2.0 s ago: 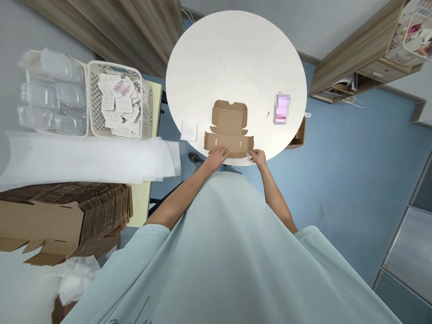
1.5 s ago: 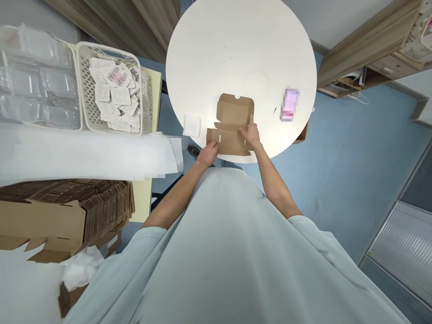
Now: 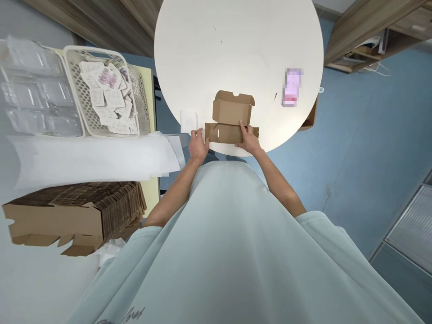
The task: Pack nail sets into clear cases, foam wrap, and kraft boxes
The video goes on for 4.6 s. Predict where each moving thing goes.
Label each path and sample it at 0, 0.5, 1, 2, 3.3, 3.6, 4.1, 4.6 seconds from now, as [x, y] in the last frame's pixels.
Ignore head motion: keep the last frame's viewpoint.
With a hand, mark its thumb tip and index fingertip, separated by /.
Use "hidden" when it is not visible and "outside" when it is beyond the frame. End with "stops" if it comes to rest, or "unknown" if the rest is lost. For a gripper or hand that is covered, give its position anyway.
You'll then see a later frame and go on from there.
left hand: [207, 139]/[206, 130] [214, 142]/[213, 137] [218, 138]/[216, 134] [215, 138]/[214, 138] [217, 142]/[217, 143] [217, 142]/[218, 143] [217, 135]/[216, 137] [193, 127]/[180, 123]
right hand: [235, 146]/[239, 118] [234, 146]/[239, 119] [232, 149]/[238, 117] [253, 136]/[256, 126] [246, 137]/[245, 140] [246, 136]/[246, 138] [245, 131]/[246, 135] [248, 135]/[247, 140]

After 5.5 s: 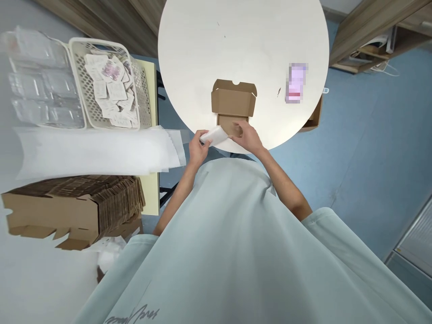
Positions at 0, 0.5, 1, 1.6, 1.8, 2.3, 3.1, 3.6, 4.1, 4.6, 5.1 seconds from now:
kraft mailer box: [233, 115] [233, 112] [233, 112] [233, 112] [233, 112] [237, 109] [240, 105] [238, 103] [238, 100] [240, 104] [238, 113]
white foam-wrapped case: [215, 136] [234, 129] [235, 123] [239, 119] [239, 119] [239, 119] [239, 119] [239, 119] [239, 119] [239, 119] hidden
left hand: [214, 136]/[208, 133] [229, 130]/[223, 120] [228, 125]/[227, 124] [220, 112]/[213, 105] [222, 97]/[208, 80] [226, 94]/[216, 79] [229, 90]/[218, 74] [228, 90]/[224, 84] [220, 69]/[218, 65] [228, 98]/[223, 91] [224, 128]/[226, 119]
right hand: [230, 136]/[230, 123] [236, 129]/[239, 131] [239, 128]/[238, 131] [252, 113]/[254, 119] [253, 104]/[258, 100] [245, 96]/[253, 86] [246, 84]/[253, 67] [255, 81]/[255, 75] [254, 73]/[256, 61] [256, 93]/[252, 86] [251, 123]/[250, 119]

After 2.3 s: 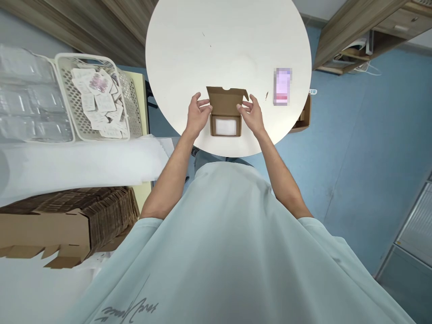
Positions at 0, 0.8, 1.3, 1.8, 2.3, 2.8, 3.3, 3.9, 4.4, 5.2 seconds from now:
kraft mailer box: [226, 114] [228, 110] [227, 108] [227, 106] [228, 110] [228, 118] [230, 124] stops
left hand: [214, 101]/[204, 87] [217, 97]/[206, 82] [217, 97]/[212, 91] [206, 77]/[205, 74] [217, 104]/[212, 98] [215, 133]/[217, 124] [216, 142]/[218, 132] [215, 139]/[216, 133] [217, 138]/[216, 131] [216, 135]/[215, 132]
right hand: [233, 102]/[241, 91] [233, 91]/[239, 74] [241, 88]/[241, 81] [240, 79]/[242, 68] [243, 98]/[240, 92] [241, 127]/[241, 123] [242, 132]/[243, 130] [241, 134]/[245, 133] [240, 134]/[246, 134] [238, 135]/[243, 136]

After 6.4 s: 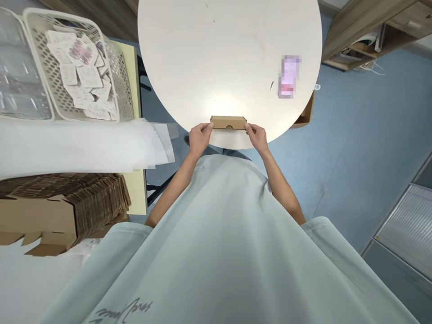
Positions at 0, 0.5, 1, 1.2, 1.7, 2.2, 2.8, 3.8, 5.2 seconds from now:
kraft mailer box: [228, 122] [227, 119] [227, 119] [227, 119] [231, 132] [240, 142] [278, 168] [333, 150] [317, 113]
left hand: [212, 123]/[212, 126] [214, 118]/[212, 113] [213, 118]/[211, 115] [213, 118]/[211, 115] [220, 142]/[217, 137] [230, 150]/[224, 146] [264, 175]/[259, 169] [318, 153]/[313, 151] [315, 113]/[307, 115]
right hand: [246, 123]/[242, 126] [243, 117]/[242, 112] [243, 117]/[241, 113] [243, 117]/[241, 114] [246, 135]/[245, 133] [255, 149]/[255, 148] [295, 181]/[293, 173] [352, 159]/[345, 156] [322, 113]/[324, 116]

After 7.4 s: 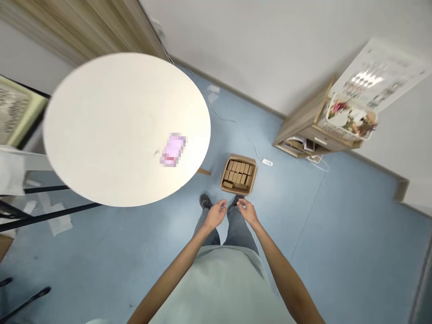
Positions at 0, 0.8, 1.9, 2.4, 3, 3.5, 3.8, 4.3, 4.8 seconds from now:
left hand: [225, 205]/[229, 201] [58, 271]/[87, 244] outside outside outside outside outside outside outside
right hand: [236, 201]/[235, 201] [112, 249]/[136, 229] outside outside outside outside outside outside outside

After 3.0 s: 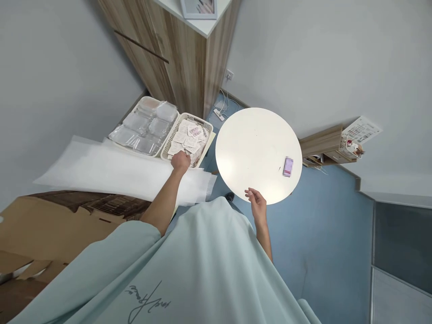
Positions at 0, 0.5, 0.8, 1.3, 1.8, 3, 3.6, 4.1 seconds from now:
packet of teal press-on nails: hidden [205, 158] [249, 171] [263, 168] [246, 155] [246, 174] [260, 172] [262, 177]
small gray nail file: hidden hidden [246, 179] [259, 175] [250, 174] hidden hidden hidden
left hand: [189, 156]/[188, 158] [196, 159]/[196, 163] [245, 170]/[238, 177] [262, 167]/[256, 173] [241, 156]/[235, 165] [241, 178]/[235, 181] [264, 184]/[253, 170] [259, 179]/[250, 174]
right hand: [249, 191]/[247, 190] [250, 181]/[245, 179] [258, 173]/[252, 174] [259, 177]/[261, 176] [256, 175]/[253, 178] [255, 167]/[250, 170] [277, 173]/[269, 170] [274, 172]/[266, 174]

